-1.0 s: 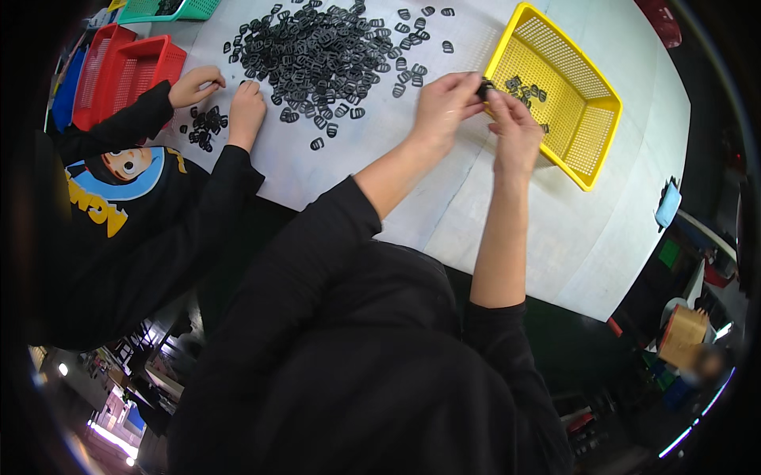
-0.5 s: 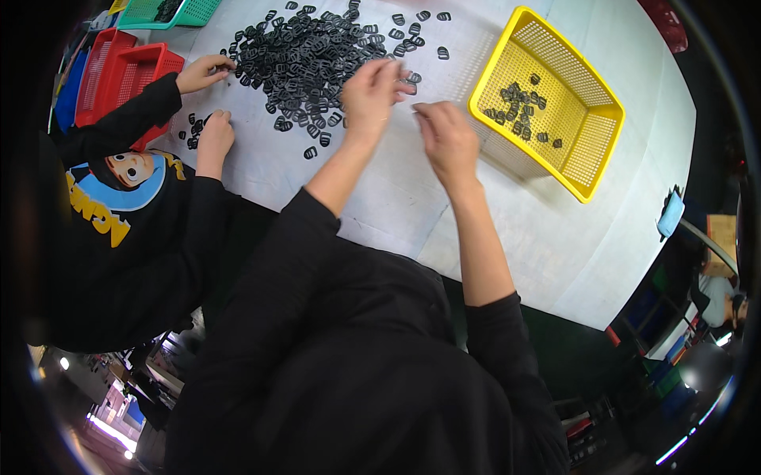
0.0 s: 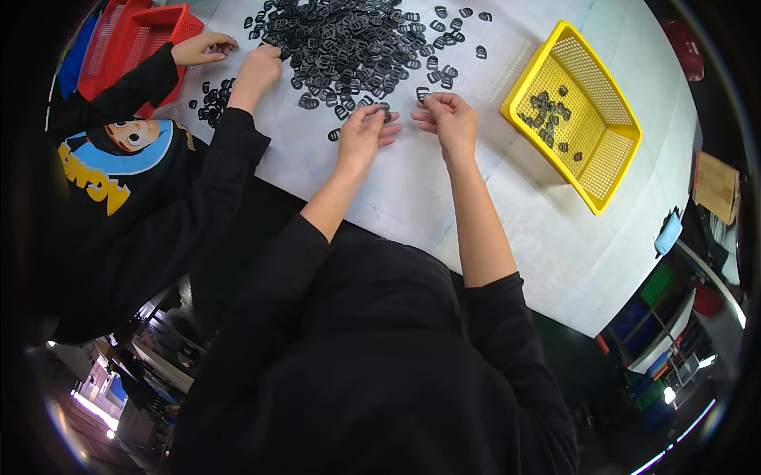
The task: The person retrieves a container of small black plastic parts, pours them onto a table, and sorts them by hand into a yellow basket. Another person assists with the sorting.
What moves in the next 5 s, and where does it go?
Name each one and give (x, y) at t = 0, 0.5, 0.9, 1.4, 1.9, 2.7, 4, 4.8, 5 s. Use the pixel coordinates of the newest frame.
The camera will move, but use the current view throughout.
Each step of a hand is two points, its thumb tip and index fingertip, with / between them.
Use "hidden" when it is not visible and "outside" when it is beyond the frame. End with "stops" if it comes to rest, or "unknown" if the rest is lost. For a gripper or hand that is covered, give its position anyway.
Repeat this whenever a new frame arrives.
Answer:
stack of black plastic buckles: (383, 113) (388, 111) (393, 110) (389, 106) (418, 124) (479, 208) (361, 144) (355, 129) (360, 132)
black plastic buckle: (422, 94) (432, 77) (413, 97) hidden hidden hidden hidden hidden hidden
left hand: (380, 111)/(385, 109) (385, 110)/(390, 107) (391, 108)/(396, 105) (389, 110)/(391, 103) (419, 126)/(424, 119) (479, 209)/(486, 202) (361, 151)/(367, 139) (356, 134)/(360, 125) (361, 136)/(365, 126)
right hand: (426, 96)/(425, 99) (435, 85)/(435, 75) (419, 99)/(421, 101) (446, 88)/(457, 92) (447, 142)/(452, 142) (484, 223)/(492, 216) (416, 90)/(421, 84) (421, 39)/(427, 21) (415, 80)/(418, 59)

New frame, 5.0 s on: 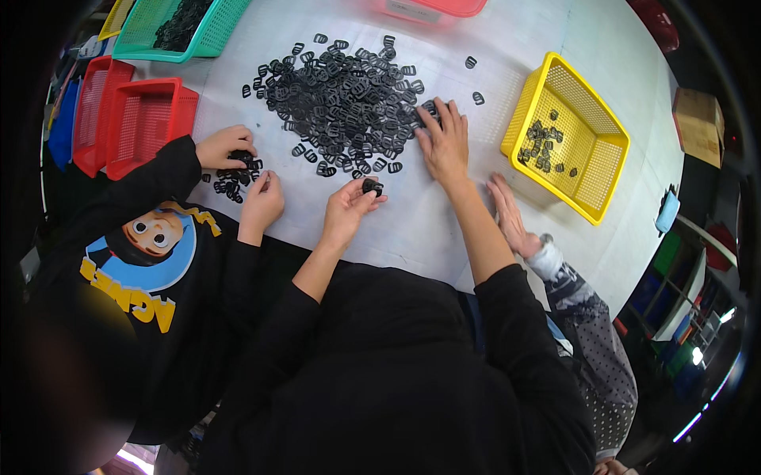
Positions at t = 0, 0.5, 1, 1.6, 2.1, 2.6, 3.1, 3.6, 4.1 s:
stack of black plastic buckles: (372, 188) (356, 192) (357, 190) (358, 188) (360, 195) (330, 200) (346, 183) (380, 169) (450, 155)
left hand: (374, 193)/(376, 180) (357, 198)/(360, 186) unknown
right hand: (420, 131)/(422, 111) (386, 187)/(387, 169) (386, 196)/(389, 189) (369, 188)/(372, 185) (370, 196)/(373, 193) (358, 186)/(360, 178) (430, 154)/(436, 153) (421, 161)/(430, 160) (459, 159)/(460, 149)

